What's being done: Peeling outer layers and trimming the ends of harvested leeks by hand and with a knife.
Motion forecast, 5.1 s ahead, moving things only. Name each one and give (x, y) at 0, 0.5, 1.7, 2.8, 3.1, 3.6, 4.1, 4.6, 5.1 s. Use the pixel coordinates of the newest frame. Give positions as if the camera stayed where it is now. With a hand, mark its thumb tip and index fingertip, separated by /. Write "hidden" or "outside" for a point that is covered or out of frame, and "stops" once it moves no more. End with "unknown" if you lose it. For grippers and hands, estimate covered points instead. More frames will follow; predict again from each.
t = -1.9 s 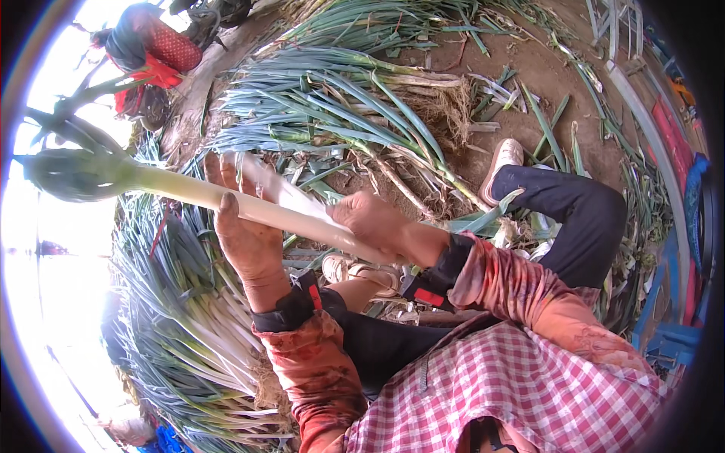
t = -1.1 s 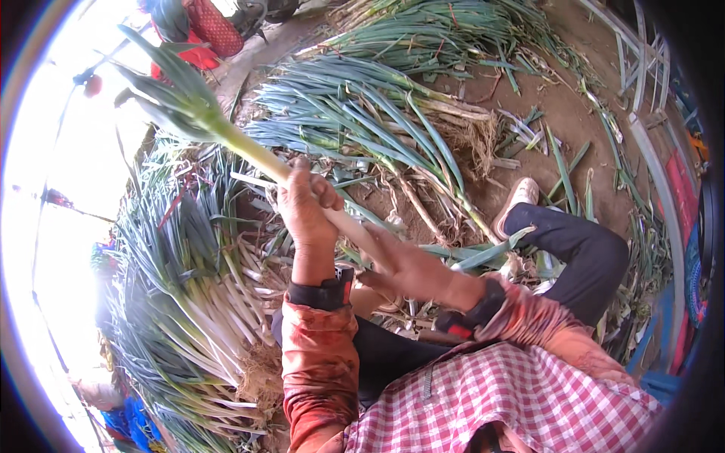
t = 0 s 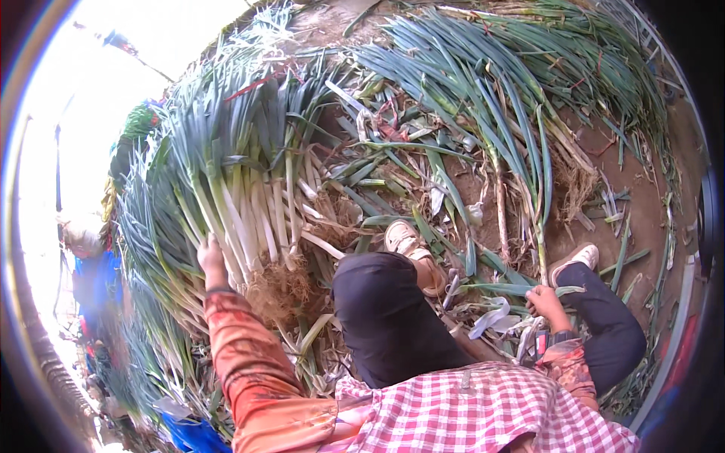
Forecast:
long leek with blue-green leaves: (537, 210) (537, 210) (518, 185) (469, 156) (433, 132) (463, 134) (471, 103) (520, 73) (505, 101)
left hand: (209, 236)/(212, 236) (273, 235)/(268, 230) (348, 208)/(352, 200) (458, 103)/(463, 108) (411, 80)/(419, 85) (474, 115)/(475, 127) (463, 131)/(474, 133) (460, 146)/(452, 144) (529, 183)/(527, 186)
right hand: (530, 293)/(531, 300) (526, 296)/(527, 302) (518, 215)/(513, 221) (489, 224)/(487, 217) (532, 274)/(545, 268) (485, 280)/(486, 271) (497, 272)/(488, 267) (536, 235)/(541, 229) (533, 281)/(514, 276)

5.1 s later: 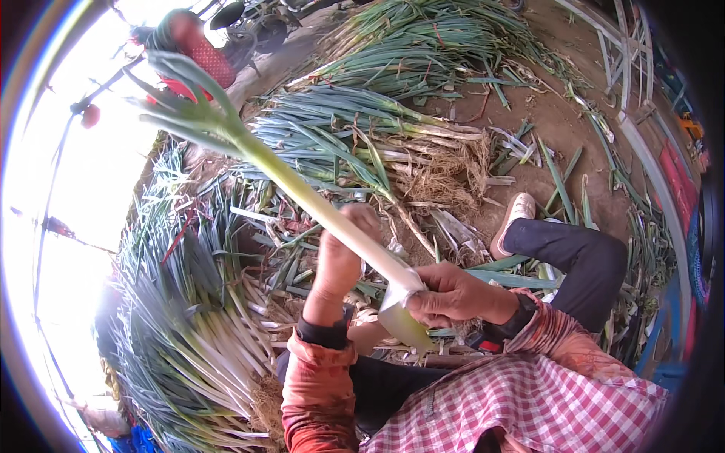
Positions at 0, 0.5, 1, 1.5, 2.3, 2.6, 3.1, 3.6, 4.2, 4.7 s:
long leek with blue-green leaves: (294, 187) (307, 184) (302, 211) (251, 231) (261, 221) (258, 221) (261, 209) (266, 212) (331, 192) (343, 206)
left hand: (369, 224)/(373, 224) (297, 186)/(331, 175) (266, 188)/(294, 189) (205, 211)/(220, 211) (238, 201)/(248, 201) (237, 202)/(242, 200) (245, 200)/(262, 194) (265, 190)/(274, 204) (387, 214)/(390, 224) (372, 208)/(370, 218)
right hand: (415, 300)/(402, 304) (387, 281)/(402, 266) (358, 258)/(343, 268) (464, 286)/(464, 282) (367, 256)/(374, 260) (366, 252)/(370, 258) (382, 236)/(379, 249) (420, 235)/(421, 217) (391, 267)/(391, 272) (395, 282)/(401, 289)

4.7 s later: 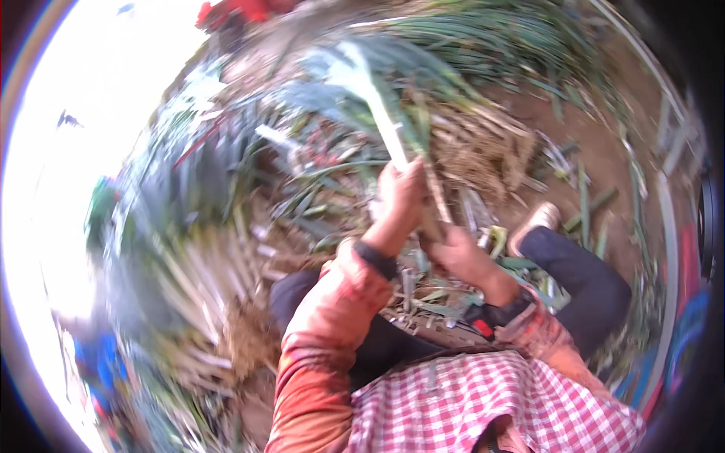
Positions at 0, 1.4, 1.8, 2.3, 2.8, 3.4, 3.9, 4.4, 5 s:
leek with muddy skin and bent leaves: (426, 164) (426, 164) (429, 168) (429, 174) (399, 136) (353, 154) (372, 127) (475, 74) (442, 123)
left hand: (423, 159)/(417, 169) (284, 295)/(287, 297) (269, 260)/(272, 261) (205, 224)/(219, 226) (353, 136)/(350, 148) (307, 121)/(332, 119) (392, 162)/(403, 175) (437, 269)/(437, 248) (460, 244)/(467, 240)
right hand: (425, 240)/(427, 249) (458, 238)/(463, 236) (450, 238)/(455, 239) (444, 252)/(450, 247) (445, 245)/(449, 238) (432, 298)/(425, 279) (455, 259)/(444, 267) (509, 162)/(497, 187) (483, 195)/(471, 219)

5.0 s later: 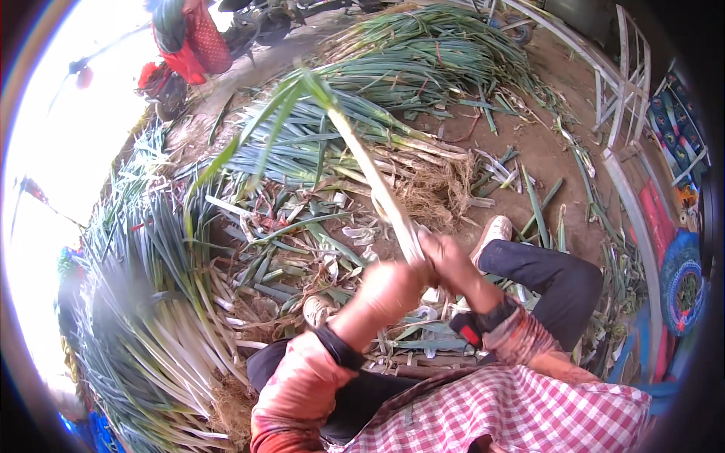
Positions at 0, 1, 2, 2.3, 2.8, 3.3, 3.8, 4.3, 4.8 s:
leek with muddy skin and bent leaves: (372, 176) (328, 190) (334, 171) (388, 145) (291, 176) (256, 184) (230, 191) (242, 201) (265, 162)
left hand: (414, 284)/(421, 279) (292, 179)/(311, 173) (348, 194)/(355, 210) (405, 283)/(394, 287) (301, 167)/(319, 183) (275, 161)/(279, 185) (232, 170)/(248, 186) (241, 179)/(254, 192) (250, 166)/(265, 176)
right hand: (426, 233)/(420, 259) (438, 289)/(413, 315) (415, 261)/(400, 281) (437, 208)/(420, 227) (401, 227)/(398, 227) (380, 269)/(385, 273) (445, 306)/(450, 278) (376, 281)/(370, 261) (459, 296)/(463, 284)

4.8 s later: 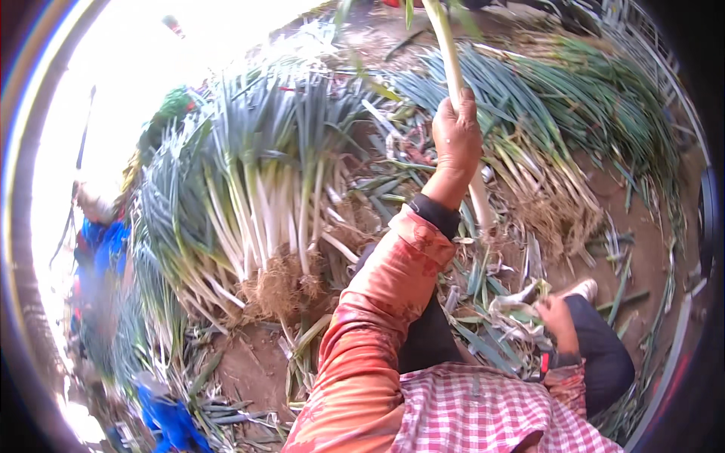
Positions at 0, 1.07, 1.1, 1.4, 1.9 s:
left hand: (469, 96)/(472, 112) (485, 207)/(482, 202) (505, 224)/(498, 221) (434, 221)/(433, 231) (438, 218)/(432, 233)
right hand: (532, 316)/(539, 309) (520, 263)/(525, 270) (523, 260)/(527, 267) (531, 217)/(540, 213) (526, 198)/(533, 201)

